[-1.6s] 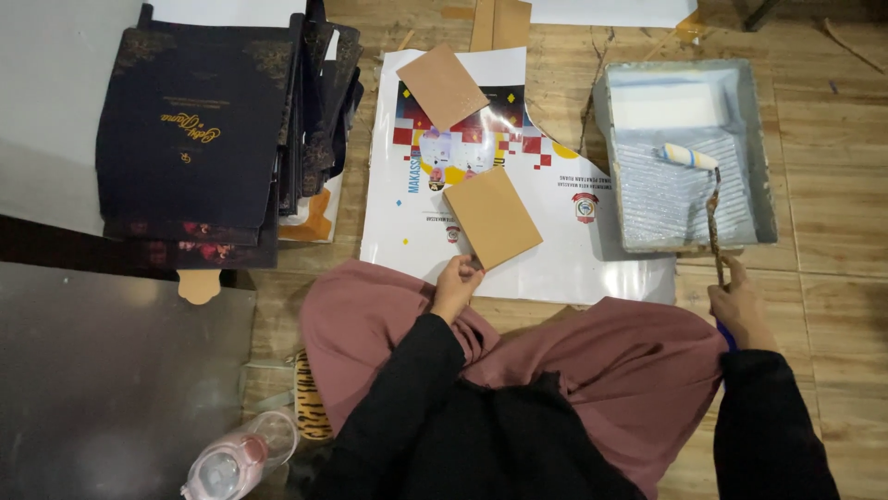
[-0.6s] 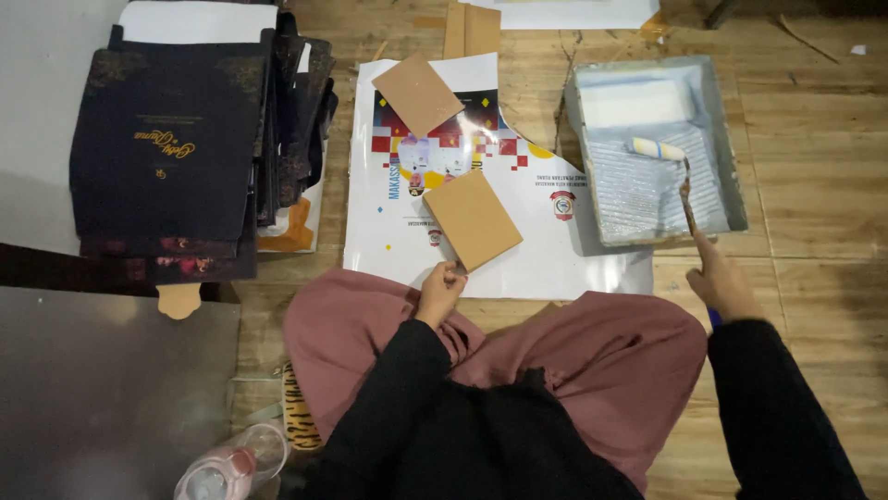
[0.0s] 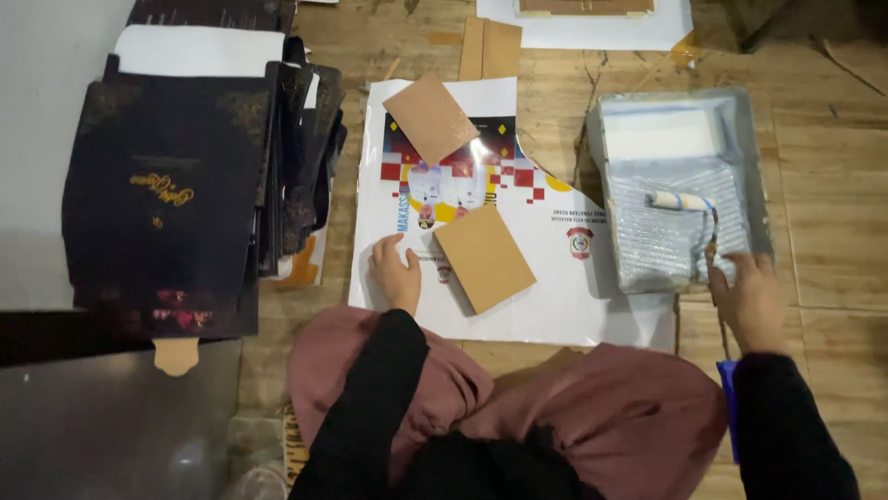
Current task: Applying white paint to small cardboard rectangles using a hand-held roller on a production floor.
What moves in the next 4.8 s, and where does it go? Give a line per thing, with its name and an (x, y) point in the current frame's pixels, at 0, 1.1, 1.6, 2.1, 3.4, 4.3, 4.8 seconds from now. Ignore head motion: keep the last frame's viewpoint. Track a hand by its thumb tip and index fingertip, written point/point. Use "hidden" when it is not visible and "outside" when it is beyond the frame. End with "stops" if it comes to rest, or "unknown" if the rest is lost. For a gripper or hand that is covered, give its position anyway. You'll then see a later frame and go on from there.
paint roller with blue handle: (716, 285) (643, 173) (643, 173) hidden (733, 295) (622, 345) (577, 312)
brown cardboard rectangle: (490, 49) (491, 60) (481, 58) (474, 65) (526, 252) (505, 258) (500, 255)
thin cardboard strip: (479, 47) (480, 57) (468, 57) (468, 65) (528, 245) (499, 249) (496, 253)
left hand: (410, 254)/(401, 237) (409, 235)/(405, 219) (409, 239)/(405, 222) (404, 243)/(401, 227) (537, 292)/(541, 287) (474, 304)/(466, 294) (475, 301)/(471, 294)
right hand: (713, 270)/(729, 258) (502, 100)/(534, 98) (490, 94)/(514, 89) (521, 104)/(524, 102) (711, 323)/(750, 312) (661, 385)/(639, 345) (616, 360)/(587, 307)

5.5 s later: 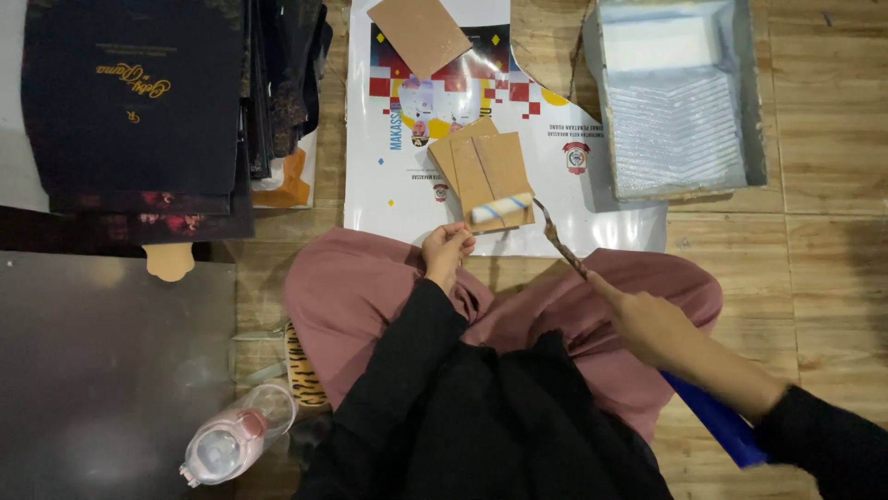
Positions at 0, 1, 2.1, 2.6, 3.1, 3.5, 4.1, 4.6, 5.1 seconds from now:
paint roller with blue handle: (580, 269) (535, 200) (659, 220) (718, 168) (677, 179) stops
thin cardboard strip: (487, 178) (485, 181) (536, 133) (539, 122) (539, 122) (532, 122) (539, 52) (484, 12) (489, 25)
left hand: (465, 233)/(462, 226) (472, 230)/(468, 227) (462, 234)/(456, 227) (453, 235)/(447, 227) (415, 206)/(412, 198) (416, 206)/(413, 201) (418, 203)/(416, 193) (413, 184)/(407, 177) (415, 185)/(409, 179)
right hand: (621, 315)/(590, 272) (563, 244)/(543, 204) (694, 272)/(671, 225) (725, 214)/(733, 181) (593, 142)/(593, 143) (560, 139)/(572, 142) (545, 111)/(547, 110) (492, 62)/(491, 67) (559, 107)/(554, 98)

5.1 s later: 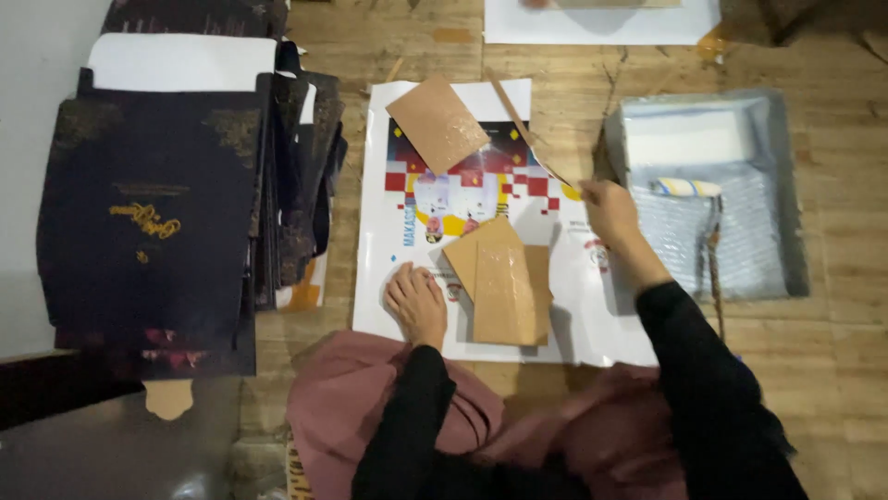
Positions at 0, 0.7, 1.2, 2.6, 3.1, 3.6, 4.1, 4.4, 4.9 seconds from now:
paint roller with blue handle: (717, 285) (722, 287) (718, 354) (592, 371) (609, 402) (558, 326) (589, 383) (606, 414) (607, 420)
brown cardboard rectangle: (511, 294) (522, 294) (504, 285) (494, 281) stops
left hand: (433, 282)/(427, 276) (479, 336)/(475, 325) (473, 329)/(474, 325) (471, 332)/(466, 319) (470, 333)/(466, 320) (469, 333)/(466, 321) (445, 327)/(450, 316) (408, 331)/(429, 312) (391, 331)/(420, 309)
right hand: (588, 200)/(582, 188) (712, 347)/(731, 324) (755, 442)/(737, 375) (618, 442)/(594, 382) outside/(635, 432) (594, 396)/(573, 343) (638, 476)/(607, 405) outside/(632, 442) outside/(623, 448)

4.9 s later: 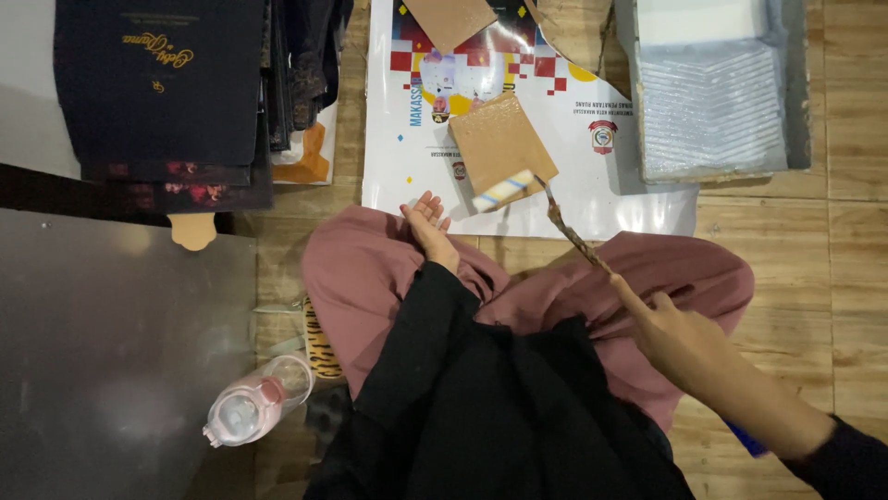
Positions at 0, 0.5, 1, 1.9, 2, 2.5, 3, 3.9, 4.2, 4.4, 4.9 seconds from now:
paint roller with blue handle: (599, 262) (610, 249) (610, 256) (637, 277) (623, 267) (594, 225) (593, 223) (560, 190) (590, 161) (706, 135) (733, 169)
left hand: (399, 203)/(427, 190) (470, 208)/(470, 196) stops
right hand: (648, 324)/(612, 272) (650, 318)/(627, 261) (646, 326)/(628, 270) (667, 347)/(653, 289) (655, 332)/(637, 277) (627, 280)/(611, 237) (626, 276)/(606, 232) (587, 246)/(568, 197) (610, 209)/(612, 153) (719, 205)/(726, 152) (734, 207)/(759, 184)

